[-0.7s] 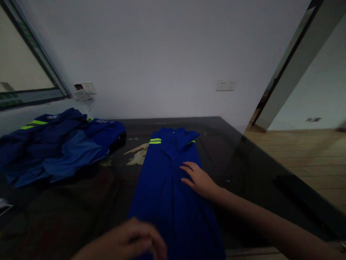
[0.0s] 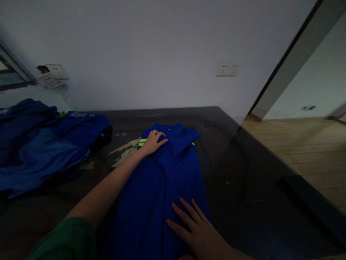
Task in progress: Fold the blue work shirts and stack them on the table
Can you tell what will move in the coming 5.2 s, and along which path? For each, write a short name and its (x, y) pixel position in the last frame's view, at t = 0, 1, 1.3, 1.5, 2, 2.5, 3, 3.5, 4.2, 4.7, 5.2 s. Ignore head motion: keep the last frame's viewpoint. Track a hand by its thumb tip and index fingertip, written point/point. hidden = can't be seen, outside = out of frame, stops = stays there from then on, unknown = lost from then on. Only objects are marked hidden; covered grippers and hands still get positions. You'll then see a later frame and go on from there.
blue work shirt with reflective stripes: (165, 186) (166, 180) (165, 182) (165, 182) (166, 181) (166, 178) (166, 179) (164, 187) (163, 192) stops
left hand: (167, 140)/(165, 136) (152, 153)/(145, 144) (149, 160)/(144, 143) (159, 176)/(170, 170) (171, 184)/(174, 183) (168, 182)/(177, 175) (169, 183)/(178, 175) (156, 170)/(166, 160) (156, 170)/(163, 164) (164, 179)/(166, 176) (155, 143)/(153, 147)
right hand: outside/(165, 222) (182, 127)/(183, 128) (181, 130)/(183, 131) (180, 129)/(183, 130) (181, 128)/(183, 128) (188, 127)/(188, 124) (181, 135)/(185, 131) (173, 143)/(169, 142) (170, 171)/(167, 173) (170, 171)/(167, 173) (168, 171)/(165, 171)

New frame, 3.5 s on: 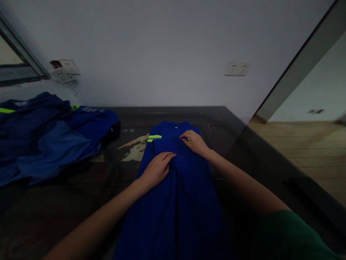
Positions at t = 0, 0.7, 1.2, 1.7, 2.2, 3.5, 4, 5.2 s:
left hand: (167, 166)/(177, 156) (166, 165)/(173, 160) (175, 174)/(177, 172) (165, 139)/(162, 143) (166, 147)/(171, 142) (180, 167)/(181, 164) (183, 166)/(182, 163) (181, 170)/(180, 166)
right hand: (183, 140)/(179, 139) (181, 167)/(178, 169) (181, 166)/(178, 168) (179, 166)/(176, 166) (180, 166)/(176, 165) (186, 153)/(183, 149) (186, 145)/(185, 139) (186, 145)/(185, 139)

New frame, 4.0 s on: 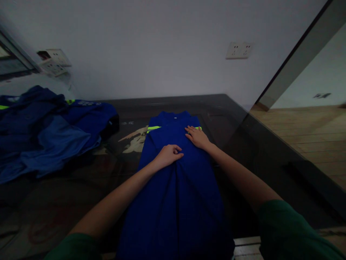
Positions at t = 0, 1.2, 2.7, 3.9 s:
left hand: (183, 155)/(182, 152) (180, 158)/(179, 155) (187, 254)/(202, 223) (179, 204)/(187, 195)
right hand: (186, 135)/(185, 128) (186, 135)/(184, 129) (168, 153)/(173, 153) (167, 158)/(175, 155)

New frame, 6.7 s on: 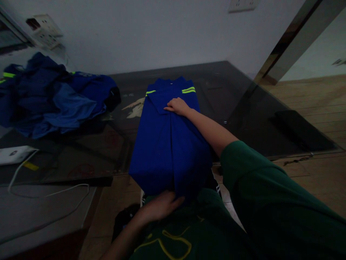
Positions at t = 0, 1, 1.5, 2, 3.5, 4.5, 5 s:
blue work shirt with reflective stripes: (171, 134) (173, 131) (173, 133) (174, 132) (171, 137) (171, 126) (170, 121)
left hand: (180, 200)/(183, 200) (190, 131)/(192, 123) (213, 158)/(211, 154) (217, 154)/(212, 152) (216, 154)/(224, 146) (179, 116)/(177, 104) (178, 116)/(180, 104)
right hand: (164, 108)/(170, 109) (173, 110)/(172, 109) (212, 177)/(207, 172) (207, 185)/(216, 191) (204, 179)/(201, 180) (182, 95)/(184, 90) (185, 84)/(185, 79)

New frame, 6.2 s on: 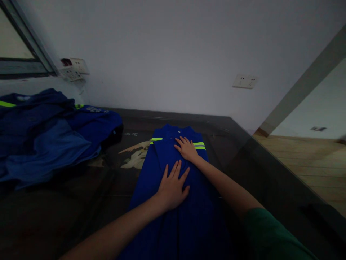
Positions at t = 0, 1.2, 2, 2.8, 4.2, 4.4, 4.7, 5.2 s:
blue work shirt with reflective stripes: (176, 186) (176, 209) (179, 248) (177, 226) hidden hidden (200, 216) (180, 199)
left hand: (190, 186)/(189, 168) (187, 200)/(180, 174) outside outside unknown
right hand: (174, 146)/(176, 139) (177, 159)/(175, 152) (192, 221)/(185, 203) outside unknown

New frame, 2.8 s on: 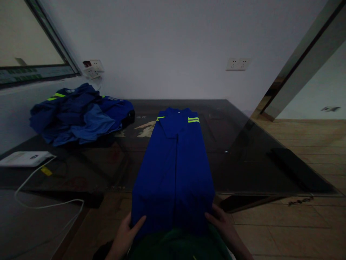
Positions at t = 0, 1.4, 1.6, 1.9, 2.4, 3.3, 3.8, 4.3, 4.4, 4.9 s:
blue work shirt with reflective stripes: (175, 159) hidden (206, 177) (188, 148) (180, 155) stops

